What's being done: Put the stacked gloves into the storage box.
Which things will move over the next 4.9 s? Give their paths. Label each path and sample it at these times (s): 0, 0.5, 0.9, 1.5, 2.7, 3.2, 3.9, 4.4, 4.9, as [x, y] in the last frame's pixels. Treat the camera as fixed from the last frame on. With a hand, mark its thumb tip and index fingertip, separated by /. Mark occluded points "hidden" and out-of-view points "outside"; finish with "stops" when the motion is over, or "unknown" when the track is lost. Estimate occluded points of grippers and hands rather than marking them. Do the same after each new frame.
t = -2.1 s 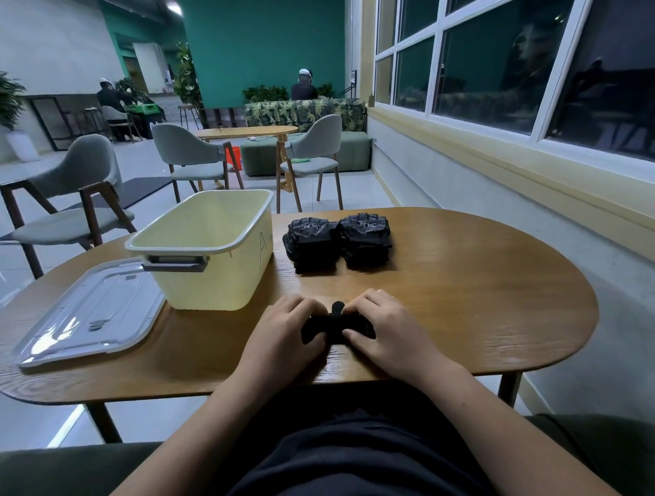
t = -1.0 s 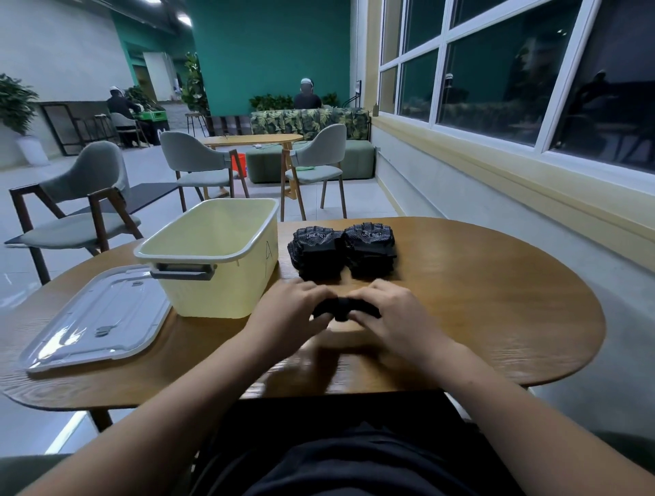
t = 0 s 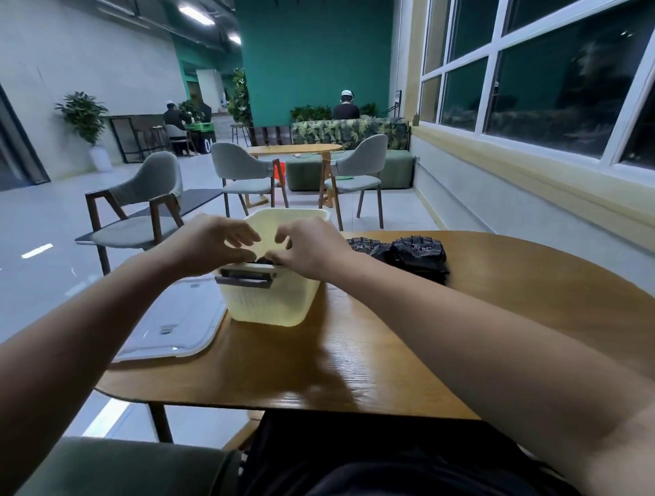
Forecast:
black dotted glove: [389, 257] [389, 257] [389, 257] [387, 251] [404, 332] [407, 349] stops
black dotted glove: [418, 248] [418, 248] [418, 248] [427, 250] [431, 258] [426, 250] [388, 275] [425, 265] [426, 326]
left hand: [251, 260]/[259, 242] [340, 239]/[345, 229] [369, 264]/[373, 256] [366, 259]/[365, 261] [399, 340]/[397, 328] [395, 293]/[396, 286] [379, 231]/[384, 225] [413, 266]/[422, 256] [411, 361]/[422, 353]
right hand: [267, 250]/[278, 237] [354, 228]/[353, 232] [414, 252]/[411, 252] [421, 262]/[420, 267] [431, 235]/[430, 240] [420, 216]/[420, 224] [399, 225]/[377, 258] [427, 231]/[375, 265] [433, 254]/[389, 287]

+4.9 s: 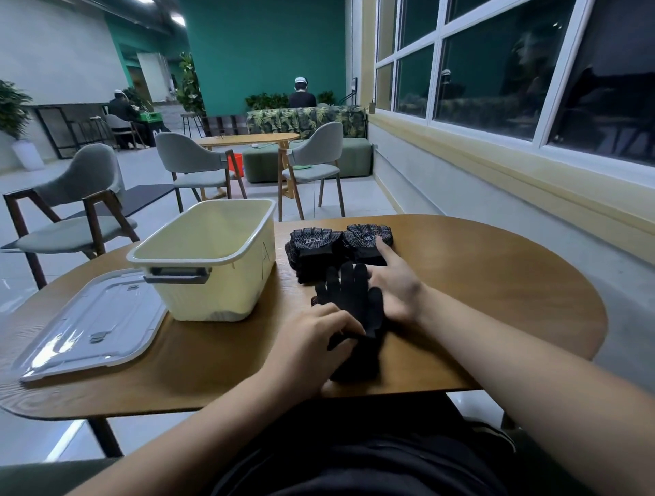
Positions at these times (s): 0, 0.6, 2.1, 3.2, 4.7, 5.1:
black dotted glove: [352, 307] [352, 321] [350, 328] [341, 330] [336, 329] [335, 329]
left hand: [353, 343]/[362, 334] [362, 365]/[370, 357] [327, 293]/[311, 289] [322, 322]/[335, 301] [324, 284]/[321, 283] [324, 276]/[326, 275]
right hand: [374, 237]/[336, 273] [358, 246]/[337, 272] [360, 254]/[340, 273] [351, 317]/[346, 294] [353, 352]/[346, 339] [353, 352]/[345, 340]

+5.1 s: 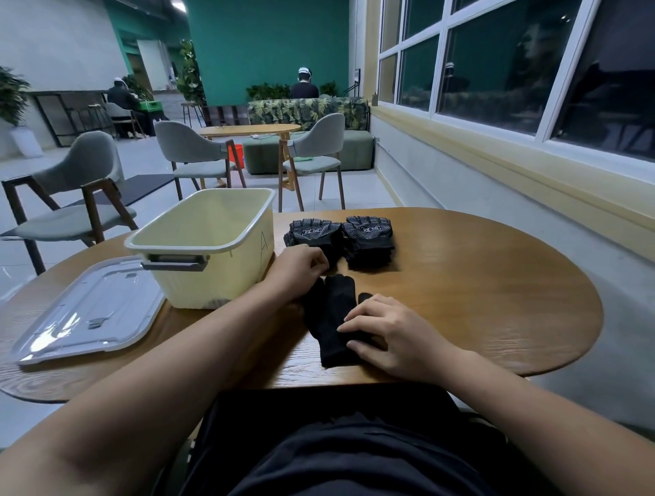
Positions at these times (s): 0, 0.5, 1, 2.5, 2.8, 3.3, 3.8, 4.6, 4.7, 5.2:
left hand: [323, 266]/[325, 266] [335, 273]/[335, 270] [328, 276]/[330, 272] [329, 337]/[333, 334] [328, 344]/[333, 336] [328, 322]/[322, 324] [326, 334]/[329, 323] [328, 334]/[329, 320] [329, 338]/[329, 320] [323, 319]/[320, 319]
right hand: [349, 342]/[342, 330] [350, 342]/[342, 330] [350, 342]/[340, 327] [361, 332]/[350, 332] [350, 342]/[345, 333] [356, 322]/[360, 322] [350, 336]/[344, 323] [354, 326]/[347, 322] [348, 336]/[346, 323] [355, 317]/[357, 320]

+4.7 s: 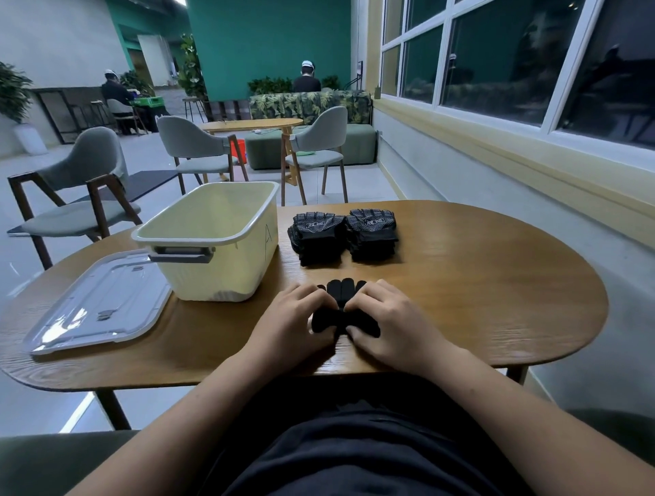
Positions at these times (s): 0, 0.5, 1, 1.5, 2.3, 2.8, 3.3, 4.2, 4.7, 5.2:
black dotted glove: [341, 317] [343, 321] [344, 317] [343, 320] [342, 295] [269, 200] [218, 212] hidden hidden hidden
black dotted glove: [341, 309] [343, 317] [344, 314] [343, 320] [342, 295] [269, 200] [218, 212] hidden hidden hidden
left hand: [334, 329]/[334, 311] [329, 310]/[325, 310] [333, 329]/[330, 308] [326, 305]/[327, 307] [332, 304]/[337, 284] [260, 210]/[266, 189] [208, 221]/[215, 208] [298, 205]/[303, 200] [314, 239]/[317, 230] [321, 230]/[316, 235]
right hand: [353, 327]/[351, 313] [359, 307]/[361, 311] [353, 326]/[354, 310] [360, 304]/[359, 305] [355, 303]/[350, 284] [282, 202]/[284, 189] [227, 209]/[235, 201] [324, 204]/[325, 206] [367, 240]/[367, 235] [378, 247]/[372, 240]

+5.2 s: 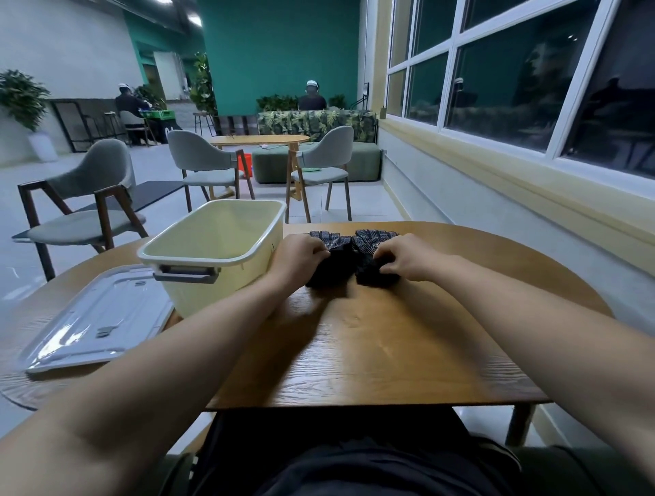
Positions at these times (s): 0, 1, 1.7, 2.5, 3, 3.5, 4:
black dotted glove: [330, 254] [341, 307] [350, 334] [350, 334] [350, 334] [350, 334] hidden
black dotted glove: [375, 251] [374, 249] [360, 234] [334, 239] [359, 264] [358, 312] [355, 327]
left hand: [326, 251]/[321, 256] [344, 320]/[344, 303] [349, 240]/[343, 231] [339, 219]/[342, 215] [350, 293]/[353, 285] [353, 351]/[355, 346] [360, 366]/[358, 360]
right hand: [383, 270]/[377, 262] [387, 224]/[384, 228] [372, 200]/[370, 203] [363, 203]/[318, 252] [386, 210]/[327, 232] [374, 244]/[328, 277] [360, 248]/[328, 284]

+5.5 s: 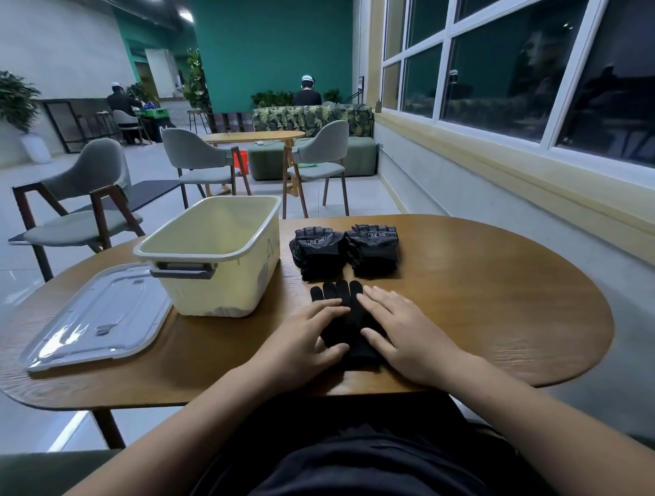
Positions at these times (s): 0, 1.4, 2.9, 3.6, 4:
left hand: [347, 343]/[351, 308] [352, 358]/[344, 346] [338, 351]/[339, 337] [332, 330]/[333, 330] [334, 348]/[337, 333]
right hand: [364, 328]/[359, 292] [368, 340]/[358, 338] [360, 350]/[354, 338] [358, 328]/[357, 329] [353, 343]/[354, 334]

